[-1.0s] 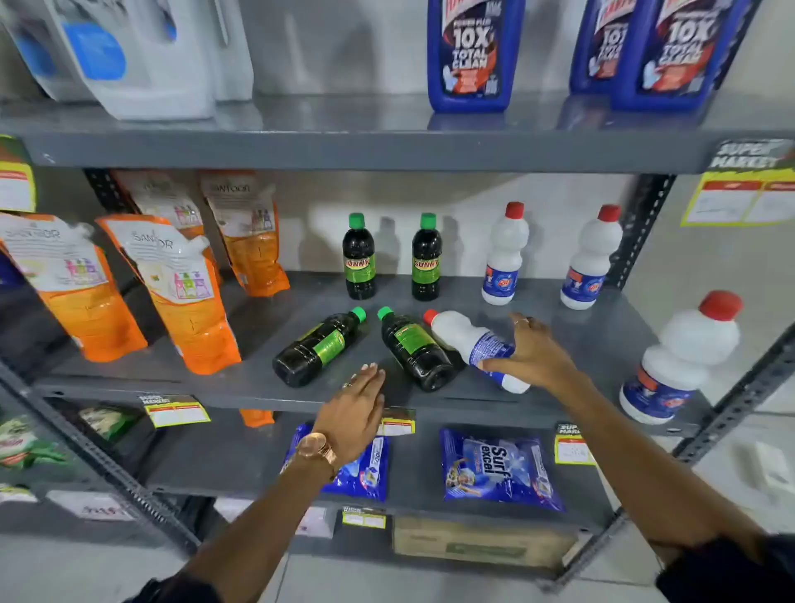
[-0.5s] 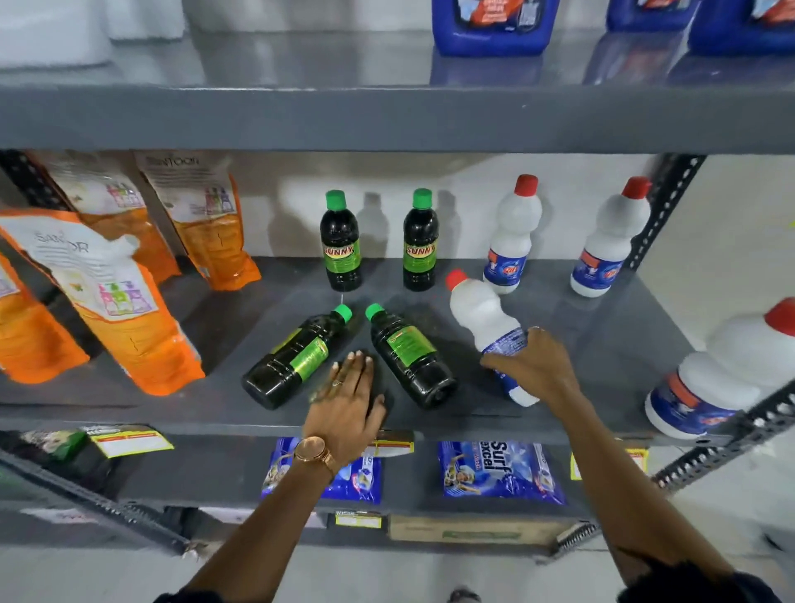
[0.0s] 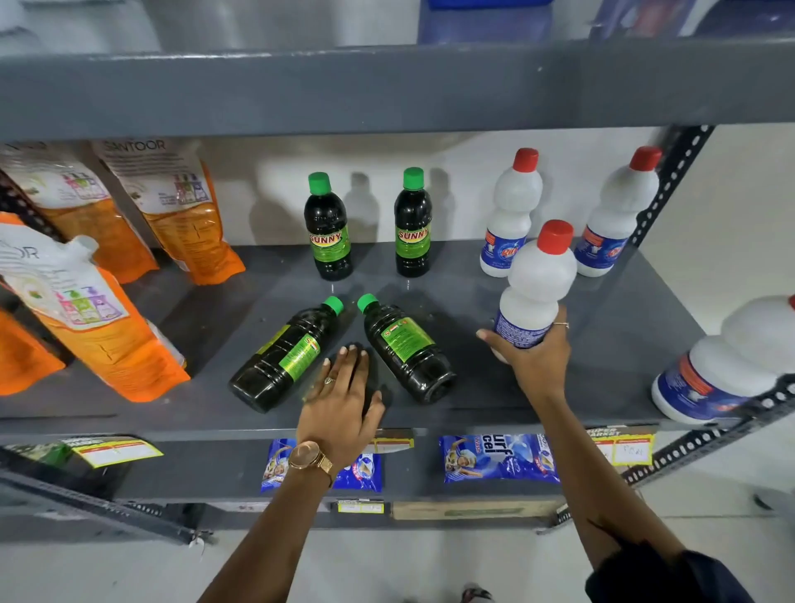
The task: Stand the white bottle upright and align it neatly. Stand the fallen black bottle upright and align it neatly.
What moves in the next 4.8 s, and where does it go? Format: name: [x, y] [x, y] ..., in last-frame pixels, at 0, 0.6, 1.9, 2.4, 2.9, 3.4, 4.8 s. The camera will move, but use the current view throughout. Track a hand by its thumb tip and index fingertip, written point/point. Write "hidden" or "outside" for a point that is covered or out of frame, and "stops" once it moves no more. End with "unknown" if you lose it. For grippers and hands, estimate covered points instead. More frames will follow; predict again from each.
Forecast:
white bottle with red cap: [532, 293] [532, 295] [540, 299] [559, 350] [564, 357] stops
black bottle with green cap: [407, 349] [407, 349] [407, 349] [407, 349] [407, 349] [401, 347] [435, 312]
left hand: [377, 393]/[361, 354] [377, 393]/[360, 356] [377, 395]/[360, 360] [379, 396]/[360, 356] [384, 402]/[361, 357] [208, 402]/[226, 367] [238, 385]/[249, 336]
right hand: [486, 331]/[537, 299] [493, 348]/[536, 314] [499, 356]/[536, 334] [515, 405]/[557, 381] [526, 424]/[581, 398] [382, 371]/[432, 347] [385, 349]/[439, 323]

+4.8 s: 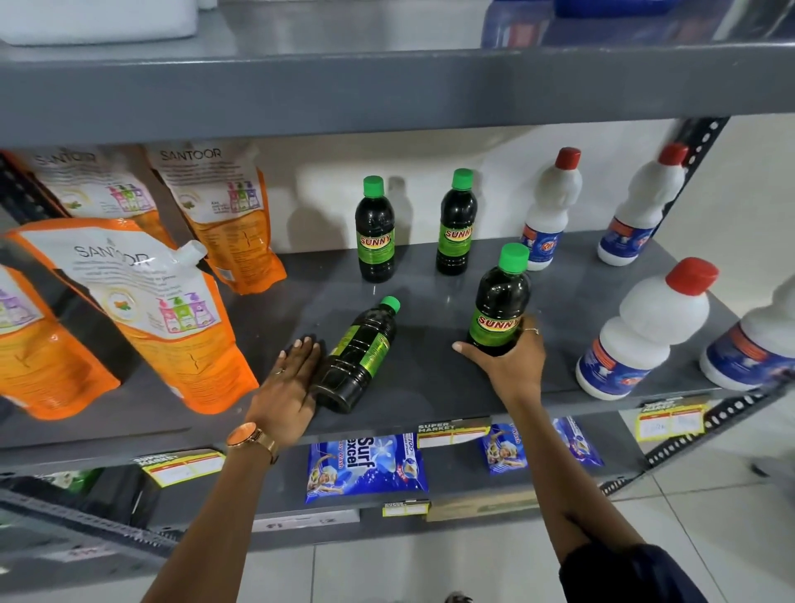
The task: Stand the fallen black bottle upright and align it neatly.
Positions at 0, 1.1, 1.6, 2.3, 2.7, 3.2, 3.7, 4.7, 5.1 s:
black bottle with green cap: [501, 303] [520, 348] [518, 350] [518, 350] [518, 350] [518, 350] [518, 350] [514, 353] [500, 351]
black bottle with green cap: [356, 357] [356, 357] [356, 357] [379, 349] [413, 307] [405, 310] [398, 312] [389, 362] [384, 360]
left hand: [315, 387]/[314, 339] [312, 388]/[314, 341] [316, 386]/[314, 342] [319, 375]/[314, 344] [332, 379]/[313, 340] [339, 381]/[315, 338] [339, 381]/[316, 338] [407, 428]/[358, 368] [406, 420]/[373, 381]
right hand: [457, 342]/[502, 314] [479, 389]/[524, 359] [475, 415]/[531, 389] [366, 329]/[388, 349] [382, 329]/[423, 300] [374, 353]/[410, 319] [376, 361]/[405, 323] [476, 409]/[533, 362] [465, 404]/[504, 369]

